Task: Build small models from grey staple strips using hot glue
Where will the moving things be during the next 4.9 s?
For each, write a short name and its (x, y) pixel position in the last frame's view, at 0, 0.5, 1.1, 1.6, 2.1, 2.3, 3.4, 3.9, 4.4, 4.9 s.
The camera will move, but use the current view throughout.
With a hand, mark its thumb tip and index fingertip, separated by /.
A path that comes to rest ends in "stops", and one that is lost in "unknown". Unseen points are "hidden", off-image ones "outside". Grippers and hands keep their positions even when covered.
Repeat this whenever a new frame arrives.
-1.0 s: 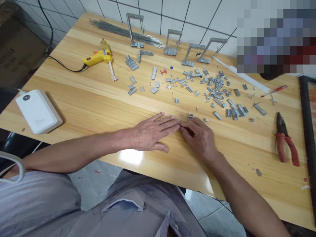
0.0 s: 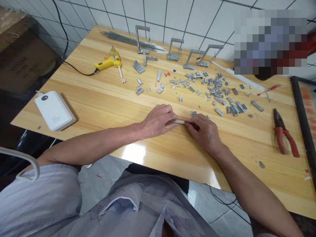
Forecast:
left hand: (177, 122)/(176, 119) (179, 121)/(176, 124) (179, 123)/(177, 124) (175, 121)/(177, 122) (179, 121)/(177, 122) (177, 123)/(179, 121) (163, 119)/(164, 121) (167, 109)/(164, 112) (168, 100)/(171, 102) (175, 119)/(175, 118)

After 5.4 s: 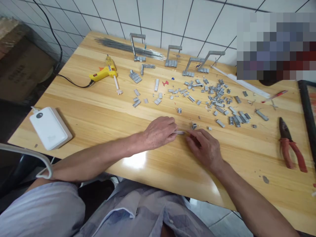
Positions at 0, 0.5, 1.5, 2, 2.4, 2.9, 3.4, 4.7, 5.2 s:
long grey staple strip: (179, 132) (177, 131) (177, 128) (176, 128) (175, 127) (170, 113) (173, 118) (184, 138) (182, 133)
left hand: (175, 130)/(172, 133) (173, 131)/(174, 130) (174, 130)/(175, 127) (175, 128)/(174, 128) (173, 127)/(172, 127) (172, 113)/(169, 114) (175, 118)/(177, 117) (186, 142)/(183, 138) (183, 136)/(184, 131)
right hand: (189, 137)/(185, 131) (189, 136)/(185, 131) (198, 137)/(188, 137) (189, 138)/(184, 136) (188, 139)/(182, 138) (188, 140)/(182, 139) (186, 141)/(182, 140) (205, 137)/(201, 140) (230, 124)/(232, 117)

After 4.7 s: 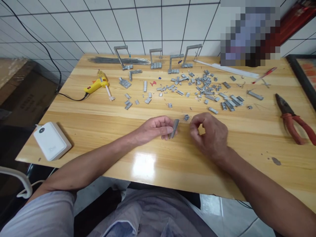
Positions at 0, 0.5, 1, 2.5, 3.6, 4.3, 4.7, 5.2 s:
long grey staple strip: (174, 128) (171, 123) (165, 123) (161, 118) stops
short grey staple strip: (180, 92) (180, 92) (180, 92) (180, 92) (180, 92) (179, 92) (178, 107) (175, 131)
left hand: (175, 130)/(175, 129) (171, 125)/(175, 122) (164, 123)/(169, 122) (164, 118)/(163, 114) (174, 137)/(168, 140) (175, 137)/(170, 139) (172, 130)/(169, 133) (157, 114)/(159, 115)
right hand: (196, 123)/(191, 127) (218, 107)/(217, 98) (179, 136)/(173, 139) (176, 137)/(179, 140) (185, 121)/(182, 122) (181, 93)/(183, 93) (182, 92)/(182, 97) (179, 130)/(175, 132)

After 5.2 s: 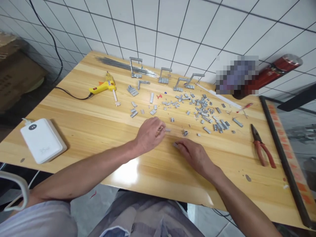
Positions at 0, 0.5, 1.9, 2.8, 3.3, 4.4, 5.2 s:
long grey staple strip: (164, 130) (163, 129) (165, 137) (164, 137) (164, 137) (166, 136) (167, 140)
short grey staple strip: (176, 145) (175, 145) (209, 143) stops
small grey staple piece: hidden hidden hidden hidden hidden (179, 111) (175, 132)
left hand: (162, 128)/(164, 129) (162, 126)/(163, 124) (167, 136)/(167, 136) (166, 136)/(167, 137) (167, 137)/(167, 137) (166, 136)/(167, 136) (165, 140)/(166, 138)
right hand: (179, 145)/(175, 145) (178, 146)/(178, 145) (215, 135)/(214, 135) (239, 108)/(235, 107) (243, 108)/(240, 106) (182, 112)/(177, 111) (175, 130)/(175, 132)

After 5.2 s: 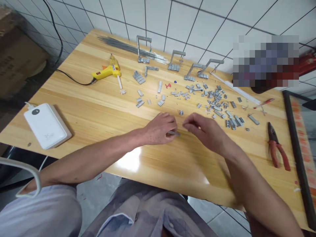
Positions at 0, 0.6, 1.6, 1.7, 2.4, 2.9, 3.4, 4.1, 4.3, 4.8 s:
long grey staple strip: (173, 133) (173, 137) (173, 137) (173, 137) (173, 128) (175, 127) (175, 130) (169, 129) (170, 130) (171, 135)
small grey staple piece: (184, 126) (187, 139) (181, 141) (181, 141) (187, 136) (189, 135) (183, 136) stops
left hand: (172, 133)/(173, 132) (174, 138)/(175, 134) (175, 138)/(174, 137) (176, 138)/(174, 137) (181, 133)/(178, 131) (180, 132)/(184, 125) (177, 131)/(181, 130) (171, 134)/(173, 128) (172, 132)/(171, 132) (172, 138)/(173, 135)
right hand: (185, 124)/(185, 126) (189, 140)/(188, 138) (184, 141)/(182, 141) (184, 141)/(181, 141) (189, 138)/(186, 136) (193, 136)/(187, 134) (186, 137)/(181, 134) (184, 138)/(181, 137) stops

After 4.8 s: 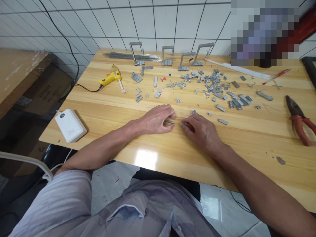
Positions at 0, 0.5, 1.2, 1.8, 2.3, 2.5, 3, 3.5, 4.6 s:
small grey staple piece: (182, 124) (181, 124) (182, 123) (182, 124) (185, 118) (189, 113) stops
yellow hot glue gun: (112, 77) (112, 77) (112, 77) (111, 73) (110, 46) (150, 84) (160, 108) stops
left hand: (171, 124)/(171, 121) (170, 126)/(169, 127) (163, 97)/(161, 101) (116, 72)/(111, 75) (120, 63)/(117, 61) (153, 96)/(151, 94) (167, 122)/(161, 119) (167, 118)/(158, 119) (169, 118)/(160, 119)
right hand: (184, 124)/(182, 123) (184, 124)/(182, 124) (183, 124)/(181, 123) (184, 124)/(182, 124) (187, 120)/(185, 119) (191, 116)/(189, 115) stops

